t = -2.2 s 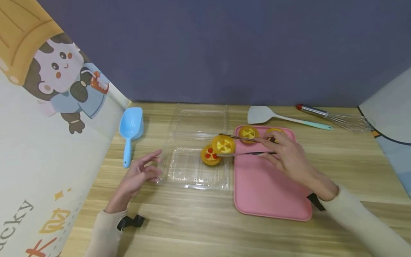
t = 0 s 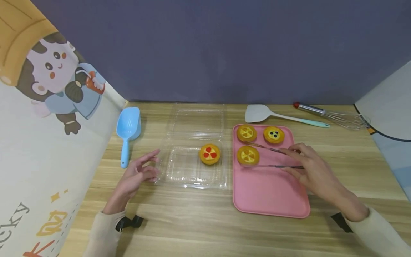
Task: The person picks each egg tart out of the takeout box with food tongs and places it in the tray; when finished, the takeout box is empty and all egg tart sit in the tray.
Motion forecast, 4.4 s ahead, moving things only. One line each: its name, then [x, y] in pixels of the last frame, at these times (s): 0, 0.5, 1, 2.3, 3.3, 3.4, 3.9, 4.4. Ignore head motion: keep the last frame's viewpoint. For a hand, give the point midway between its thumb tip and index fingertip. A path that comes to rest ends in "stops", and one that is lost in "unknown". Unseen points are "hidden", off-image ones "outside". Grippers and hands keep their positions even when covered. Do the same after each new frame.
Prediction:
egg tart with red strawberry pieces: [210, 154] [210, 154] [210, 154] [200, 155] [191, 159] [190, 159] [188, 159] [194, 154]
metal food tongs: [274, 158] [258, 151] [232, 151] [222, 154] [213, 157] [213, 157] [212, 157] [219, 155]
right hand: [286, 162] [269, 155] [240, 153] [227, 156] [217, 159] [217, 160] [216, 160] [224, 158]

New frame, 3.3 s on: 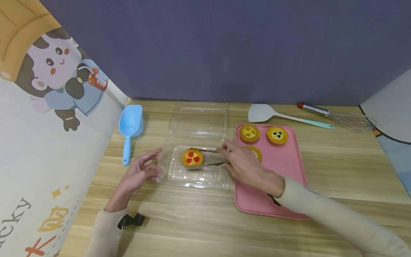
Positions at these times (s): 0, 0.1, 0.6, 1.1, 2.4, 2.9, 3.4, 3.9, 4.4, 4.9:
egg tart with red strawberry pieces: [193, 158] [192, 158] [191, 159] [196, 153] [277, 162] [274, 166] stops
metal food tongs: [216, 157] [215, 157] [214, 157] [222, 155] [305, 176] [301, 179] [301, 180] [302, 180] [319, 172] [340, 167]
right hand: [220, 159] [219, 160] [219, 159] [227, 158] [316, 183] [313, 187] [313, 187] [314, 188] [330, 182] [352, 178]

